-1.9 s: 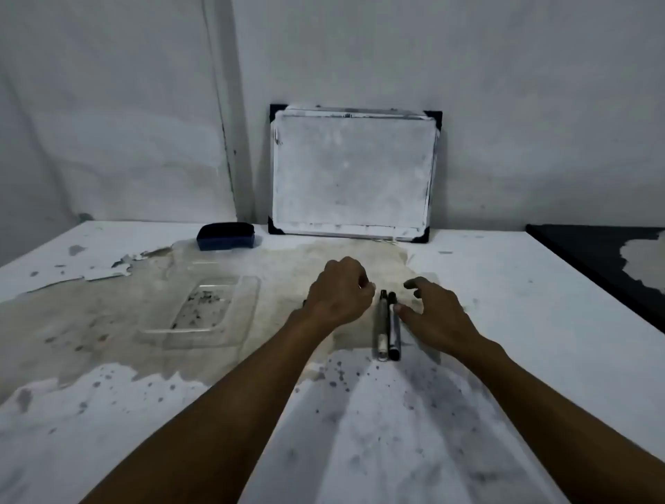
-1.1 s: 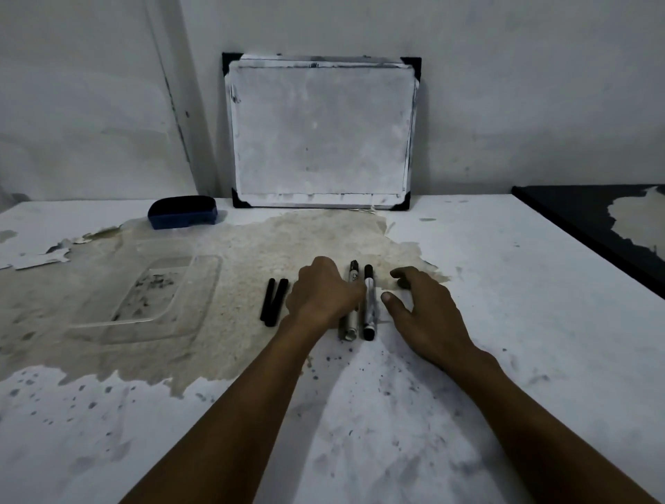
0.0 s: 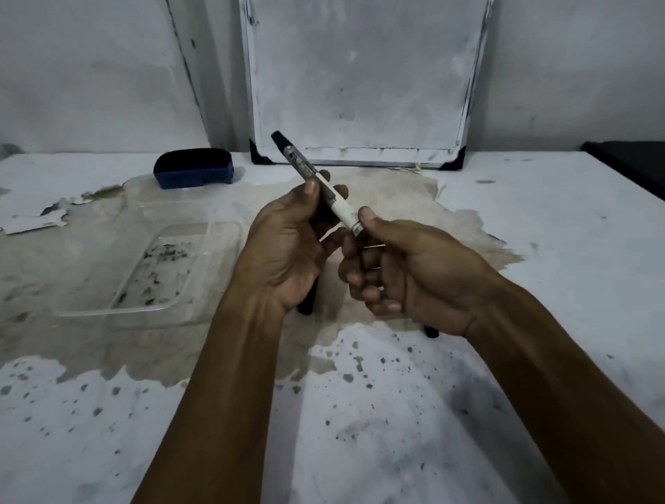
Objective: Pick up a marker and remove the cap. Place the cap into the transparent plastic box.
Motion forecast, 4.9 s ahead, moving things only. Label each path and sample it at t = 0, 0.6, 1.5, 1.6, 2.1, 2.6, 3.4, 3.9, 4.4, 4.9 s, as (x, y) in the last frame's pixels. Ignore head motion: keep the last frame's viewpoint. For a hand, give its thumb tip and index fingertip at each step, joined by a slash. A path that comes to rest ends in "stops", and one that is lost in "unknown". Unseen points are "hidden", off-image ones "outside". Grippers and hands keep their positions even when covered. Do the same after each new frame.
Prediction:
gray and cream marker with black cap: (317, 184) (318, 201) (342, 228) (340, 226) (343, 227) (341, 232) (352, 241) (362, 235) (356, 230) (338, 230)
small gray marker end plug: (359, 231) (374, 243) (448, 259) (447, 260) (443, 261) (438, 263) (438, 263) (438, 263) hidden hidden
left hand: (317, 185)/(332, 183) (328, 201)/(337, 211) (363, 235)/(347, 235) (359, 229)/(344, 231) (363, 229)/(348, 231) (358, 224)/(344, 230) (369, 239)/(356, 255) (375, 236)/(370, 257) (370, 228)/(364, 248) (362, 237)/(360, 249)
right hand: (357, 211)/(347, 259) (359, 243)/(371, 262) (445, 262)/(459, 259) (440, 260)/(457, 259) (441, 246)/(456, 241) (447, 229)/(453, 241) (445, 224)/(454, 230) (440, 224)/(448, 228) (424, 232)/(428, 224) (420, 239)/(425, 230)

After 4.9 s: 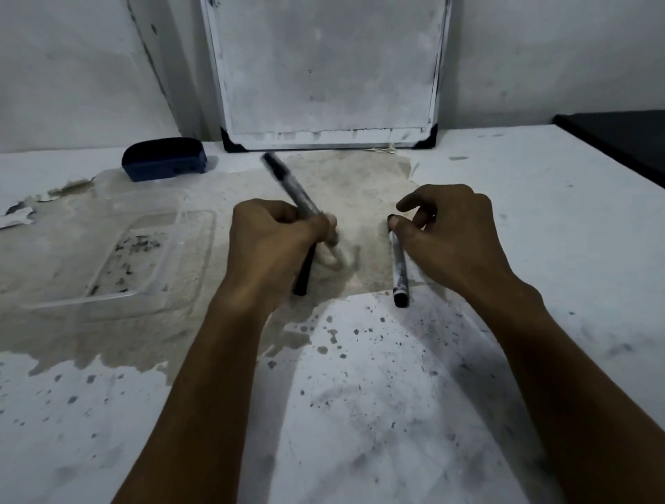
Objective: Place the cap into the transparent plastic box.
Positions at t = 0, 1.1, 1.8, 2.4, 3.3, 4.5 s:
gray and cream marker with black cap: (306, 208) (319, 229) (313, 229) (305, 204) (265, 187) outside
thick black ink cartridge: hidden hidden hidden (364, 242) (350, 213) hidden
left hand: (331, 213)/(330, 226) (336, 231)/(333, 244) (335, 230)/(324, 241) (328, 204)/(332, 209) (283, 174)/(290, 190) outside
right hand: (389, 213)/(394, 205) (388, 211)/(396, 202) (387, 210)/(393, 202) (388, 213)/(393, 206) (356, 224)/(360, 203) (110, 264)/(99, 249)

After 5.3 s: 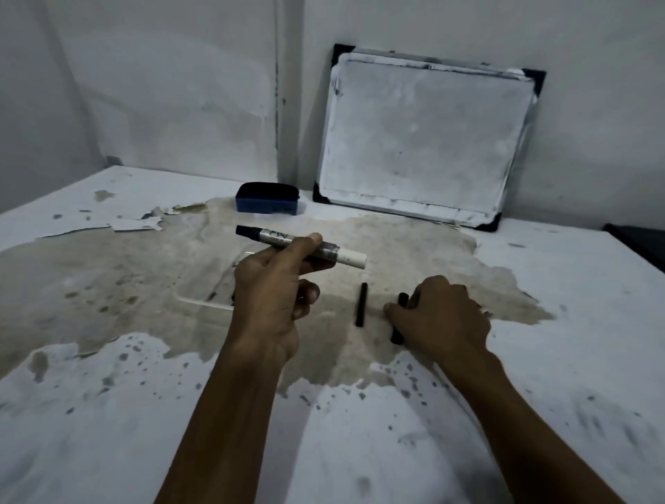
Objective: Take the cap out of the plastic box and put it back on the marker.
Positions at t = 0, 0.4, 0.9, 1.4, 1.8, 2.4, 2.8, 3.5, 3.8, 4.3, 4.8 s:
gray and cream marker with black cap: (301, 246) (331, 245) (345, 239) (339, 243) (345, 242) (361, 244) (371, 255) (380, 267) (391, 271) (404, 264) (462, 273)
small gray marker end plug: (482, 312) (482, 312) (482, 312) (482, 312) (482, 312) (482, 312) (482, 312) (454, 271) (452, 284) (470, 300) hidden
thick black ink cartridge: (400, 318) (405, 278) (429, 200) (414, 218) (403, 222) hidden hidden hidden hidden hidden hidden
left hand: (316, 236)/(330, 250) (337, 238)/(345, 250) (346, 234)/(356, 241) (342, 239)/(350, 246) (354, 238)/(366, 244) (363, 242)/(379, 250) (374, 251)/(380, 258) (386, 262)/(396, 268) (393, 263)/(407, 275) (415, 269)/(420, 274) (476, 291)/(463, 303)
right hand: (388, 304)/(415, 313) (399, 260)/(399, 273) (442, 202)/(434, 191) (422, 222)/(425, 209) (387, 226)/(407, 195) (383, 257)/(398, 221) (483, 279)/(491, 267) (453, 283)/(459, 262) (444, 296)/(449, 269) (454, 306)/(459, 286) (448, 319)/(455, 323)

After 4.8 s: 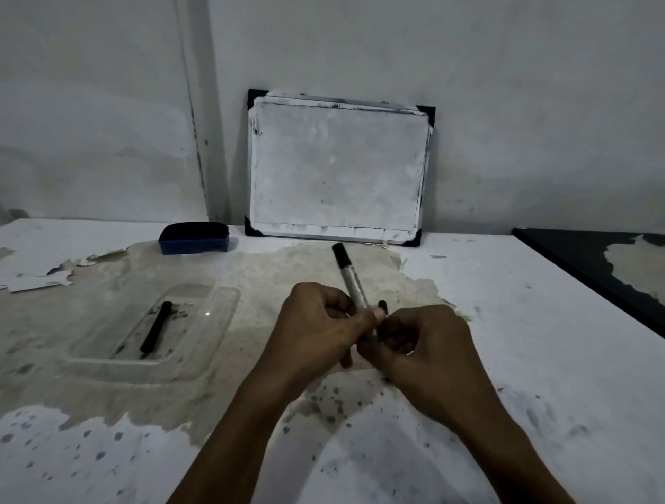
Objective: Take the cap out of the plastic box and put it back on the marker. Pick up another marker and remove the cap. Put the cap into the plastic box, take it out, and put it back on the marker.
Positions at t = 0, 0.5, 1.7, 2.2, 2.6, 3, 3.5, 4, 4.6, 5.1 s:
gray and cream marker with black cap: (356, 292) (432, 327) stops
white marker with black cap: (383, 309) (387, 336) (358, 281) (326, 300) (322, 299) (322, 303) (314, 301) (129, 231) outside (65, 283)
small black marker end cap: (387, 375) (389, 375) hidden (404, 356) (405, 363) stops
thin black ink cartridge: hidden hidden hidden hidden hidden (362, 353) (366, 341) (280, 311) (172, 340) (217, 334)
left hand: (379, 306)/(371, 319) (400, 322)/(376, 333) (366, 290)/(376, 299) (345, 306)/(339, 312) (341, 302)/(337, 310) (342, 304)/(340, 318) (333, 297)/(334, 313) (165, 226)/(170, 241) (20, 276)/(29, 293) (100, 277)/(105, 291)
right hand: (355, 336)/(363, 339) (425, 339)/(441, 332) (377, 329)/(379, 362) (398, 347)/(404, 352) (392, 356)/(403, 347) (384, 357)/(396, 344) (355, 332)/(359, 327) (255, 309)/(266, 280) (156, 321)/(155, 300) (237, 292)/(243, 286)

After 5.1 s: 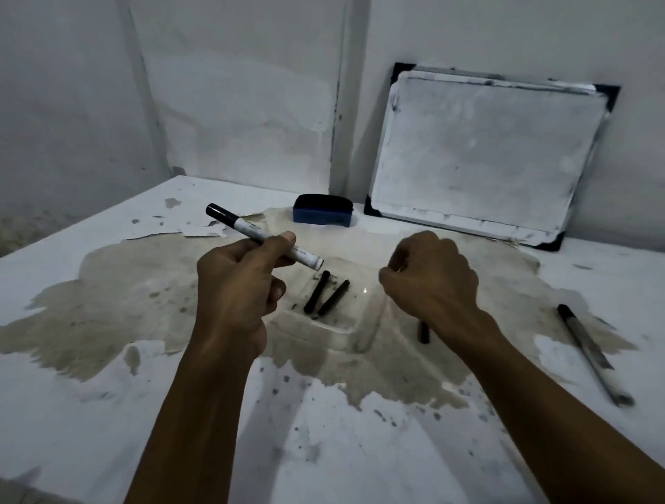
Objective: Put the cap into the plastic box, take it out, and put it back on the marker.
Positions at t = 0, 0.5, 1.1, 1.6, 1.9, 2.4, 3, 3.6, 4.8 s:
white marker with black cap: (265, 237) (361, 242) (417, 226) (472, 240) (506, 253) (490, 275) (504, 295) (522, 295) (583, 343)
small black marker end cap: (575, 383) (575, 383) (575, 383) (575, 383) (575, 383) (539, 395) (561, 327) hidden (574, 385)
thin black ink cartridge: (424, 331) (442, 317) (601, 253) outside outside hidden hidden hidden hidden
left hand: (288, 236)/(292, 250) (381, 241)/(387, 253) (432, 218)/(455, 235) (488, 232)/(507, 256) (518, 243)/(539, 262) (499, 268)/(529, 287) (514, 290)/(527, 313) (537, 307)/(530, 314) (581, 332)/(563, 333)
right hand: (386, 270)/(390, 265) (411, 314)/(439, 311) (504, 274)/(516, 267) (533, 281)/(564, 249) (557, 285)/(578, 258) (515, 380)/(531, 372) (540, 331)/(553, 319) (546, 344)/(583, 346) (613, 343)/(591, 348)

